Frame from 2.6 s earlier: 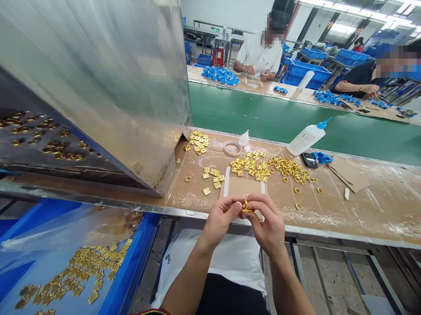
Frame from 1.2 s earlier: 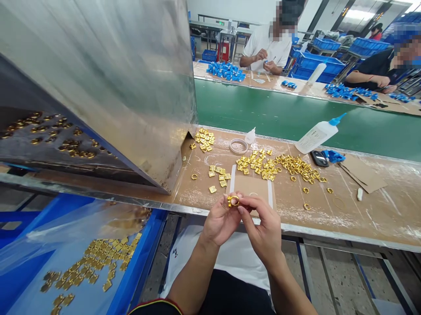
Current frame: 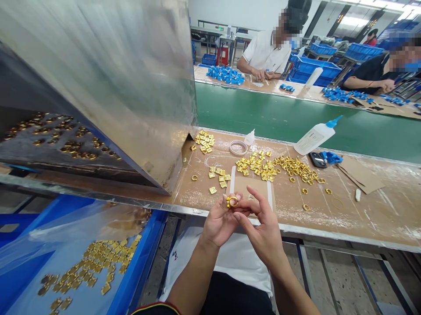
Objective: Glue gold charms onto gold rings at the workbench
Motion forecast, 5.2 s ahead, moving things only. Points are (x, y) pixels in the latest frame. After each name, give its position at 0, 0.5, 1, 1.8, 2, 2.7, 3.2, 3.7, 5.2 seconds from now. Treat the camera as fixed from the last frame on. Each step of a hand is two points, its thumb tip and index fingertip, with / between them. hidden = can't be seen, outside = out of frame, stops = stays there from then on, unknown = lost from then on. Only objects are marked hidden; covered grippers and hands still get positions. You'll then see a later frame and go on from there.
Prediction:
gold ring with square charm attached: (232, 201) (235, 212) (242, 216) (279, 178) stops
square gold charm: (213, 190) (213, 190) (213, 190) (214, 190) (216, 193) (228, 196) (243, 203) (244, 204) (245, 207)
thin glue applicator stick: hidden hidden hidden hidden hidden hidden (271, 202) (255, 196) (256, 203)
left hand: (231, 196)/(233, 205) (232, 209)/(235, 218) (237, 217)/(239, 218) (213, 194)/(215, 188) (215, 192)/(218, 189) (228, 196)/(230, 193) (244, 206)/(245, 200) (246, 208)/(246, 202) (248, 212)/(248, 206)
right hand: (235, 211)/(243, 187) (231, 218)/(240, 193) (235, 226)/(247, 200) (276, 179)/(281, 173) (279, 189)/(286, 180) (290, 199)/(290, 197) (272, 199)/(269, 199) (258, 197)/(252, 197) (261, 202)/(258, 203)

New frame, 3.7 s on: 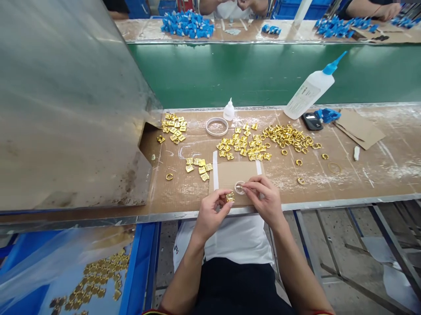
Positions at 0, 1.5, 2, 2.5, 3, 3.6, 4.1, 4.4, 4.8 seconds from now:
thin glue applicator stick: (241, 186) (241, 197) (240, 199) stops
right hand: (244, 187)/(238, 187) (247, 195)/(244, 196) (243, 197)/(240, 198) (238, 199)/(237, 199) stops

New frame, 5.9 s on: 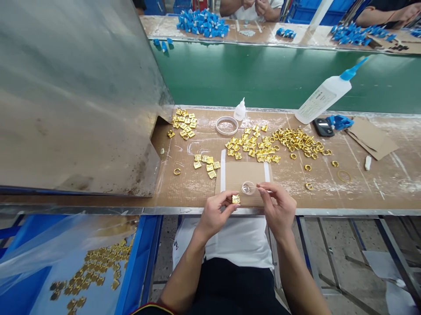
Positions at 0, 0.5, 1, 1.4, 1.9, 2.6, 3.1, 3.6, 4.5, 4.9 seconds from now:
thin glue applicator stick: (255, 186) (253, 186) (252, 197) (245, 200) (243, 200) (243, 200) (244, 200) stops
right hand: (261, 188)/(257, 189) (257, 185)/(253, 188) (259, 194)/(258, 195) (250, 199)/(247, 200) stops

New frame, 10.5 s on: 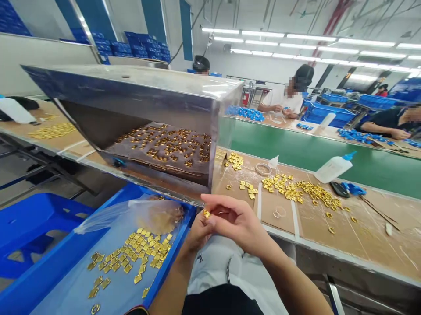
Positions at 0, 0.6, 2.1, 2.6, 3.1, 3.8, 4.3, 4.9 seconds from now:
square gold charm: (207, 214) (280, 196) (280, 200) (278, 203) (279, 205) (278, 207) (279, 203) (282, 205)
gold ring: hidden (307, 197) (282, 201) (281, 202) (281, 204) (280, 206) (283, 204) (284, 206)
left hand: (224, 222)/(226, 218) (283, 196)/(279, 191) (284, 204)/(282, 197) (283, 208)/(281, 200) (283, 210)/(283, 200) (284, 209)/(284, 205) (283, 207)/(279, 199) (288, 208)/(286, 201)
right hand: (208, 221)/(198, 199) (310, 196)/(302, 194) (282, 202)/(282, 200) (282, 203)/(281, 205) (283, 206)/(281, 204) (284, 206)/(278, 209) (285, 205)/(282, 200) (286, 207)/(284, 209)

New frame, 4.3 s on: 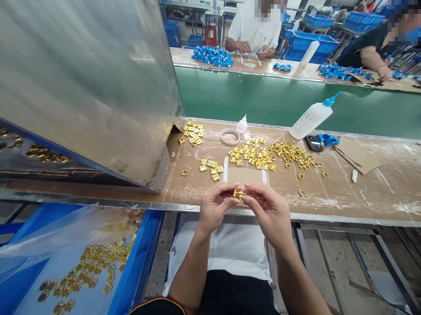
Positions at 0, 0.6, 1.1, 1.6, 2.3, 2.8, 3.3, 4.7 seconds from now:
square gold charm: (236, 194) (239, 197) (239, 194) (245, 194) (237, 196) (234, 196) (226, 198) (230, 202)
gold ring: (241, 194) (242, 198) (241, 193) (244, 188) (240, 191) (237, 190) (229, 195) (234, 200)
left hand: (241, 200)/(239, 186) (245, 203)/(243, 192) (244, 199)/(241, 189) (242, 189)/(247, 192) (241, 198)/(238, 193) (237, 196)/(238, 198) (227, 195)/(227, 201) (228, 201)/(233, 208)
right hand: (244, 195)/(240, 188) (245, 197)/(241, 203) (244, 195)/(239, 199) (247, 195)/(243, 193) (247, 200)/(235, 195) (244, 198)/(238, 202) (232, 198)/(227, 193) (236, 199)/(233, 200)

